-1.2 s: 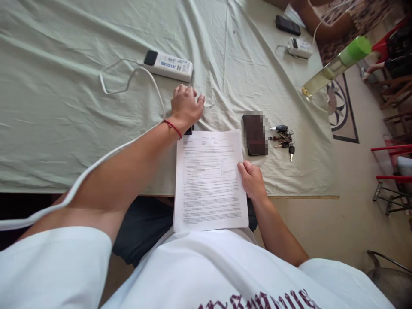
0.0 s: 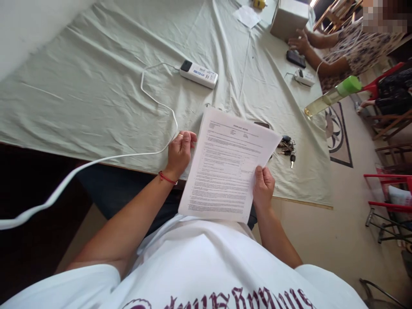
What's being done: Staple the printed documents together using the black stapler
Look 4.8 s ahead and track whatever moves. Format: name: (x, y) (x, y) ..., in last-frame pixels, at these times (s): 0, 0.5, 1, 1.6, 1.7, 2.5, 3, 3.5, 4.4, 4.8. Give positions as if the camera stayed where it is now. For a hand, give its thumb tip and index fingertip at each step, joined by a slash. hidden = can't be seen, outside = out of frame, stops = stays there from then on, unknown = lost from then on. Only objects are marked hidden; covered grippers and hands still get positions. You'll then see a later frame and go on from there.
stack of printed documents: (227, 167) (211, 160) (212, 158) (212, 152) (213, 152) (215, 149) (214, 151) (214, 151) (214, 157) (214, 160)
left hand: (188, 131)/(196, 143) (181, 128)/(193, 143) (192, 144)/(195, 142) (180, 143)/(179, 151) (184, 144)/(184, 147) (178, 140)/(181, 138) (177, 140)/(182, 140) (182, 142)/(183, 137) (171, 139)/(185, 141) (185, 144)/(187, 141)
right hand: (259, 168)/(253, 171) (239, 152)/(239, 161) (243, 150)/(241, 152) (242, 151)/(240, 157) (243, 151)/(241, 157) (246, 150)/(245, 150) (245, 152)/(242, 149) (245, 151)/(244, 152) (244, 153)/(243, 154) (248, 151)/(246, 154)

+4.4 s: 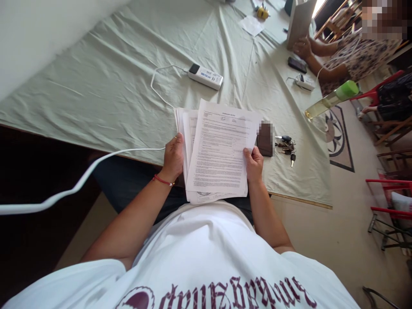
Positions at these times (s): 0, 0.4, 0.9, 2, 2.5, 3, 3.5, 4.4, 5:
stack of printed documents: (218, 152) (218, 154) (217, 157) (218, 155) (214, 156) (213, 156) (213, 158) (212, 156) (211, 134)
left hand: (181, 132)/(192, 136) (193, 138)/(194, 136) (198, 141)/(197, 140) (193, 139)/(193, 138) (191, 136)/(193, 137) (187, 134)/(192, 138) (198, 141)/(196, 136) (197, 144)/(194, 135) (200, 140)/(195, 129)
right hand: (246, 149)/(245, 151) (250, 147)/(248, 151) (247, 147)/(249, 146) (246, 148)/(246, 150) (245, 148)/(247, 153) (244, 149)/(245, 153) (243, 149)/(244, 153) (242, 149)/(245, 149) (232, 145)/(233, 139)

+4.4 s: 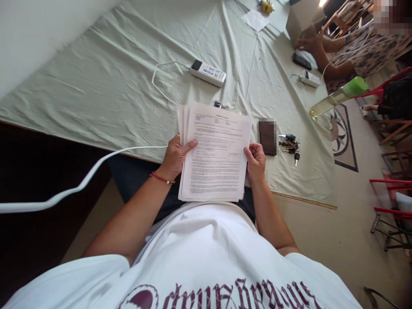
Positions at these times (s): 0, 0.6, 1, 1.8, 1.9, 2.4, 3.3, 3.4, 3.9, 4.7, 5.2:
stack of printed documents: (215, 154) (215, 132) (216, 100) (208, 110) (210, 107) (217, 110) (229, 162) (228, 167) (226, 174) (229, 167) (228, 167)
left hand: (200, 142)/(197, 133) (204, 138)/(198, 127) (204, 127)/(193, 105) (200, 148)/(194, 129) (201, 149)/(195, 128) (205, 148)/(201, 134) (209, 154)/(214, 158) (205, 148)/(208, 154) (208, 152)/(207, 162) (210, 147)/(211, 154) (207, 152)/(207, 160)
right hand: (246, 147)/(249, 147) (236, 144)/(236, 137) (235, 120)/(232, 112) (227, 144)/(225, 129) (227, 142)/(226, 128) (226, 148)/(225, 134) (248, 182)/(243, 180) (247, 183)/(243, 183) (250, 179)/(247, 180) (252, 174)/(249, 175) (261, 167)/(258, 171)

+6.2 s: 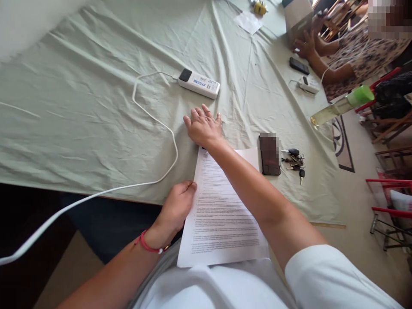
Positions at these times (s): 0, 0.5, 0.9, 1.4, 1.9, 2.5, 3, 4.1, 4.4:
left hand: (204, 181)/(201, 191) (206, 181)/(201, 189) (213, 196)/(209, 204) (215, 220)/(217, 218) (211, 217)/(216, 218) (212, 227)/(216, 224) (208, 238)/(211, 230) (196, 229)/(199, 225) (200, 234)/(200, 227)
right hand: (184, 115)/(189, 111) (186, 116)/(189, 120) (188, 115)/(190, 120) (190, 115)/(190, 120) (191, 116)/(190, 121) (185, 111)/(189, 119) (231, 143)/(230, 140) (228, 159)/(222, 155) (229, 159)/(222, 154)

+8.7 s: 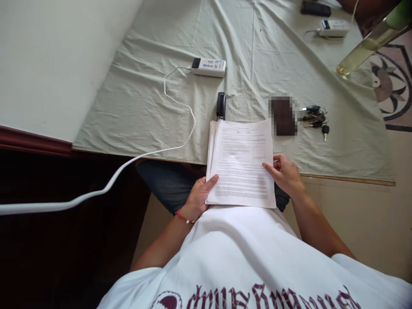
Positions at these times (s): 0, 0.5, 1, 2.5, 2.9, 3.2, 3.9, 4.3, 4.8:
left hand: (221, 176)/(223, 176) (218, 173)/(220, 173) (220, 175)/(220, 174) (216, 175)/(214, 172) (214, 171)/(214, 171) (214, 171)/(213, 171) (209, 172)/(201, 169) (208, 170)/(207, 173) (209, 167)/(210, 169)
right hand: (263, 164)/(270, 164) (275, 163)/(275, 166) (274, 161)/(275, 163) (268, 164)/(268, 167) (272, 164)/(271, 166) (270, 166)/(270, 168) (270, 166)/(271, 167) (263, 164)/(265, 166) (263, 159)/(267, 166)

